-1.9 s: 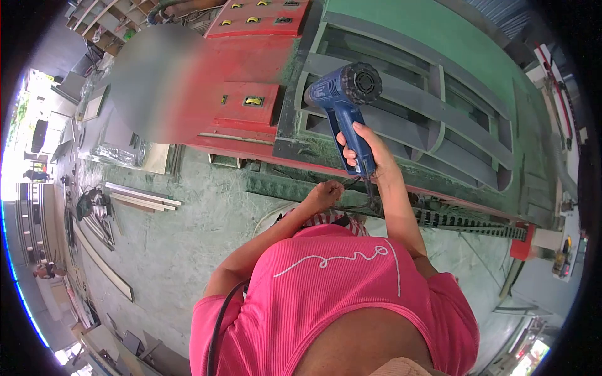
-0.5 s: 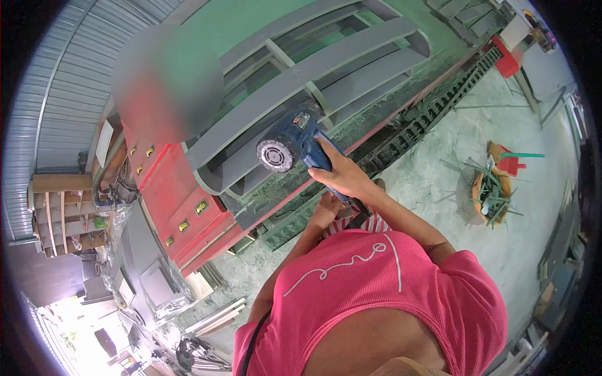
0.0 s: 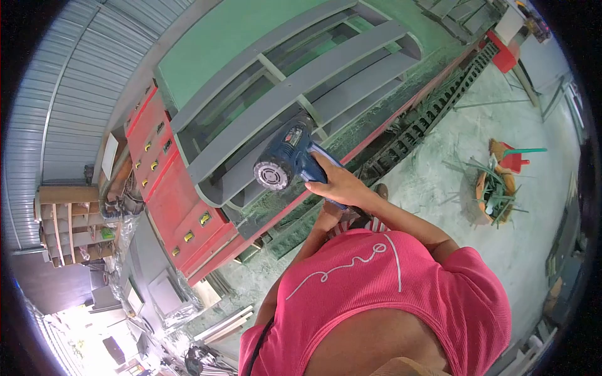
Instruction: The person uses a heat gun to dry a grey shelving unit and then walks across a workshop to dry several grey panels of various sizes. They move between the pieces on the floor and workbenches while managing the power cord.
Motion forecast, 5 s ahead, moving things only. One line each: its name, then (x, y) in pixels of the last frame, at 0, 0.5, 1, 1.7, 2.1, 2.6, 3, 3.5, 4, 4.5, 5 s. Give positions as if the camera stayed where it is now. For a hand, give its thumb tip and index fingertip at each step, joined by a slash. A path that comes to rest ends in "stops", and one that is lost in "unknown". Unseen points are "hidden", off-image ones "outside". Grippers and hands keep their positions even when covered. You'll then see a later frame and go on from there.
blue heat gun: (293, 158) (322, 143) (372, 97) (370, 88) (375, 96) (409, 77) (421, 62) (420, 61) (426, 63) (434, 62) (436, 62)
black power cord: (356, 218) (373, 204) (395, 188) (403, 178) (400, 176) (419, 169) (423, 162) (430, 155) (423, 158) (410, 161) (419, 166)
left hand: (346, 202)/(347, 198) (361, 189)/(362, 186) (380, 175)/(378, 177) (389, 169)/(387, 169) (393, 166)/(390, 164) (403, 165)/(396, 164) (406, 169)/(398, 171) (409, 164)/(403, 168) (412, 159)/(404, 162) (407, 204)/(399, 205) (413, 184)/(405, 185)
right hand: (310, 185)/(316, 153) (347, 165)/(335, 142) (395, 113)/(375, 107) (393, 102)/(375, 103) (395, 111)/(377, 110) (422, 92)/(415, 80) (432, 79)/(428, 70) (430, 79)/(431, 67) (437, 78)/(432, 69) (444, 83)/(438, 72) (448, 85)/(439, 73)

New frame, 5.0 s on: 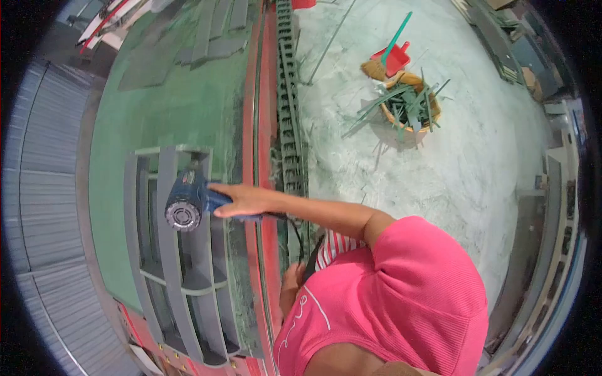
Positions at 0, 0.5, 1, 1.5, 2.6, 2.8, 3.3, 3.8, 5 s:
blue heat gun: (195, 199) (305, 206) (444, 269) (499, 277) (547, 265) (557, 244) (565, 217) (572, 201) (567, 160)
black power cord: (298, 237) (333, 268) (388, 307) (429, 301) (524, 259) (533, 239) (544, 215) (556, 194) (558, 161)
left hand: (305, 263)/(303, 263) (325, 280)/(326, 281) (359, 306)/(357, 307) (420, 291)/(414, 293) (524, 256)/(521, 255) (536, 235)/(533, 233) (546, 204)/(544, 204) (557, 192)/(555, 192) (559, 160)/(557, 159)
right hand: (220, 215)/(213, 186) (331, 235)/(321, 194) (436, 280)/(433, 265) (494, 290)/(490, 282) (547, 269)/(543, 266) (557, 249)/(554, 247) (565, 219)/(562, 219) (571, 201)/(569, 201) (567, 160)/(564, 161)

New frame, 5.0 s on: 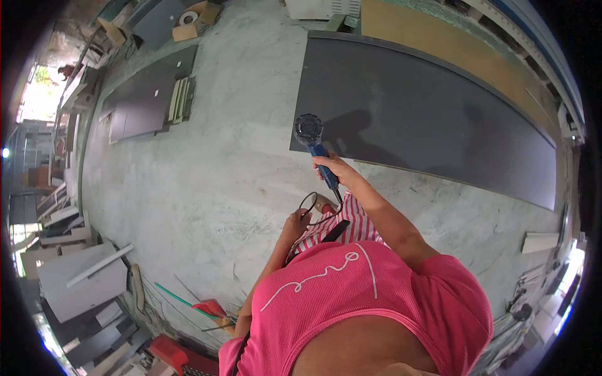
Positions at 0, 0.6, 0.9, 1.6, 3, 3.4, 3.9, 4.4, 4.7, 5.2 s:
blue heat gun: (313, 141) (326, 143) (328, 145) (345, 146) (317, 110) (279, 82) (277, 55) (297, 16) (305, 13) (310, 7)
black power cord: (312, 209) (323, 212) (325, 200) (318, 202) (286, 178) (229, 150) (227, 119) (239, 57) (252, 53) (256, 32)
left hand: (309, 213)/(308, 214) (318, 212)/(316, 212) (317, 210)/(316, 210) (314, 209)/(313, 211) (273, 181)/(274, 182) (210, 155)/(214, 157) (211, 121)/(213, 123) (230, 59)/(232, 63) (241, 49)/(243, 53) (254, 23)/(256, 27)
right hand: (314, 159)/(316, 159) (326, 160)/(325, 158) (328, 161)/(326, 159) (337, 162)/(337, 162) (310, 123)/(313, 126) (271, 88)/(276, 91) (270, 58)/(277, 64) (288, 18)/(294, 24) (296, 15)/(301, 22) (300, 8)/(304, 15)

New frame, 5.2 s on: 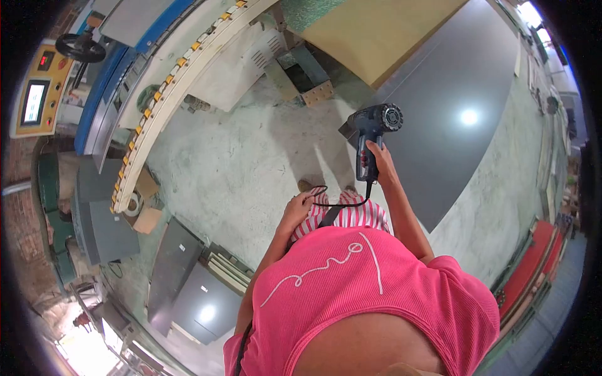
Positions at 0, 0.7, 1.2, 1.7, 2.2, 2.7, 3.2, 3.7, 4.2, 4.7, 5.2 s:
blue heat gun: (372, 130) (378, 120) (422, 75) (421, 67) (420, 68) (421, 68) (443, 122) (457, 231) (488, 260) (509, 264) (525, 218)
black power cord: (329, 204) (323, 187) (348, 147) (362, 137) (360, 139) (362, 145) (359, 186) (366, 253) (410, 275) (458, 275) (484, 237)
left hand: (312, 198)/(310, 195) (299, 181)/(299, 181) (317, 155)/(316, 156) (323, 149)/(320, 150) (324, 151)/(321, 152) (333, 160)/(329, 162) (338, 195)/(335, 194) (350, 257)/(346, 252) (397, 271)/(390, 270) (459, 266)/(453, 263) (482, 232)/(476, 231)
right hand: (370, 143)/(370, 144) (374, 130)/(375, 133) (414, 82)/(414, 86) (413, 73)/(412, 77) (411, 73)/(411, 77) (412, 74)/(412, 78) (435, 132)/(432, 133) (448, 239)/(444, 238) (480, 270)/(477, 265) (505, 272)/(501, 269) (522, 228)/(519, 225)

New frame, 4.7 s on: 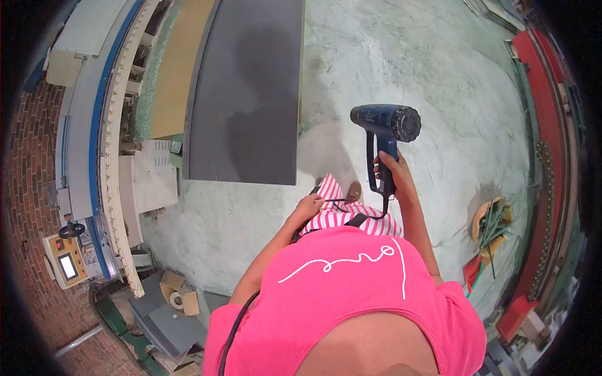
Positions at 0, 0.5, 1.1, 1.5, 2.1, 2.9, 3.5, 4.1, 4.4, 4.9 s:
blue heat gun: (386, 132) (352, 55) outside outside (196, 10) (195, 15) (197, 16) outside outside outside
black power cord: (346, 205) (353, 134) (310, 52) (287, 27) (251, 20) (252, 21) (253, 20) (271, 4) outside outside
left hand: (325, 198)/(322, 199) (335, 134)/(334, 138) (300, 57)/(304, 64) (284, 43)/(291, 48) (263, 26)/(270, 27) (267, 26)/(274, 27) (268, 23)/(274, 25) (282, 8)/(287, 11) outside outside
right hand: (382, 153)/(382, 151) (355, 71)/(357, 72) (279, 1)/(284, 6) outside/(233, 0) (200, 11)/(204, 12) (199, 16)/(203, 18) (200, 17)/(204, 19) outside outside outside

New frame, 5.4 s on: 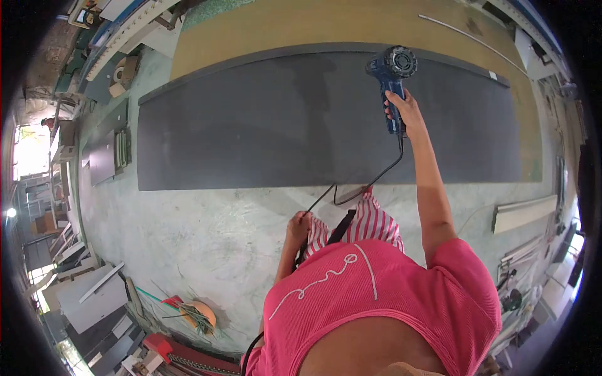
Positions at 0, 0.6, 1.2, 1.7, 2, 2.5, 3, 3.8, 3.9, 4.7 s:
blue heat gun: (391, 75) (371, 25) (371, 26) (373, 28) (375, 29) (380, 32) (400, 37) (493, 101) (499, 104) (497, 78)
black power cord: (344, 201) (369, 159) (375, 161) (378, 160) (378, 161) (380, 161) (391, 169) (457, 219) (461, 220) (490, 189)
left hand: (310, 214)/(310, 218) (351, 192)/(352, 196) (355, 194)/(355, 197) (360, 194)/(359, 195) (361, 193)/(360, 196) (365, 192)/(364, 195) (378, 201)/(376, 203) (441, 240)/(438, 242) (445, 242)/(441, 245) (484, 213)/(480, 216)
right hand: (386, 92)/(390, 94) (369, 35)/(372, 40) (369, 37)/(373, 42) (372, 38)/(374, 42) (373, 39)/(376, 43) (376, 42)/(379, 46) (398, 49)/(399, 51) (491, 114)/(488, 112) (496, 115)/(493, 113) (498, 88)/(494, 87)

